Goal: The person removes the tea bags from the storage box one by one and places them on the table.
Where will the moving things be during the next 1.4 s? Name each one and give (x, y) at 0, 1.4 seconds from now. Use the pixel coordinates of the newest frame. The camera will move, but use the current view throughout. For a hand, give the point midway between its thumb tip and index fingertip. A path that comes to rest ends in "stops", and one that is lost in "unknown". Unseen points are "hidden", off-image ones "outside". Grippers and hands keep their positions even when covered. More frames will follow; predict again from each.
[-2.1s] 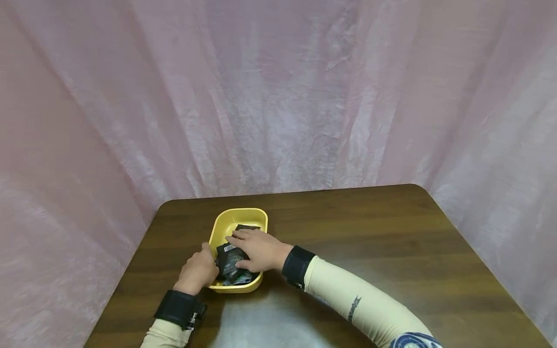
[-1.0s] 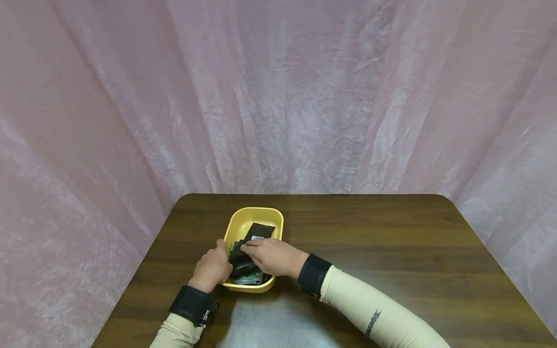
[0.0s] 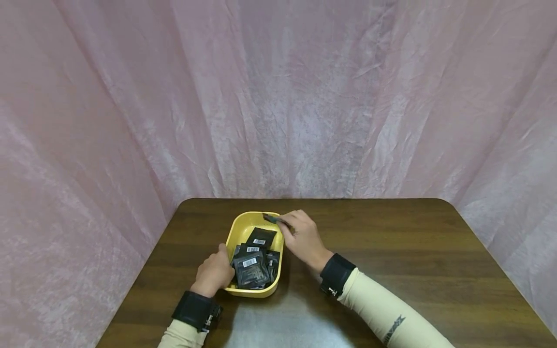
black tea bag packet: (272, 219) (327, 213)
right hand: (275, 221) (321, 218)

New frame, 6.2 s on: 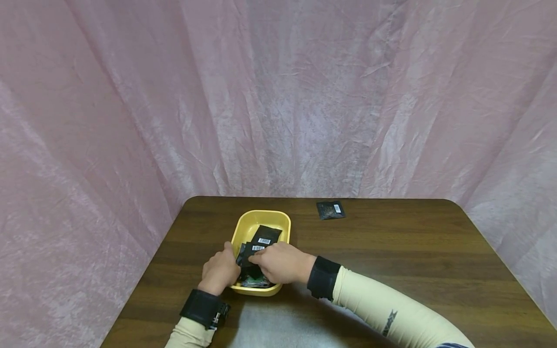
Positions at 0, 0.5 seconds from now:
right hand: (253, 263) (256, 253)

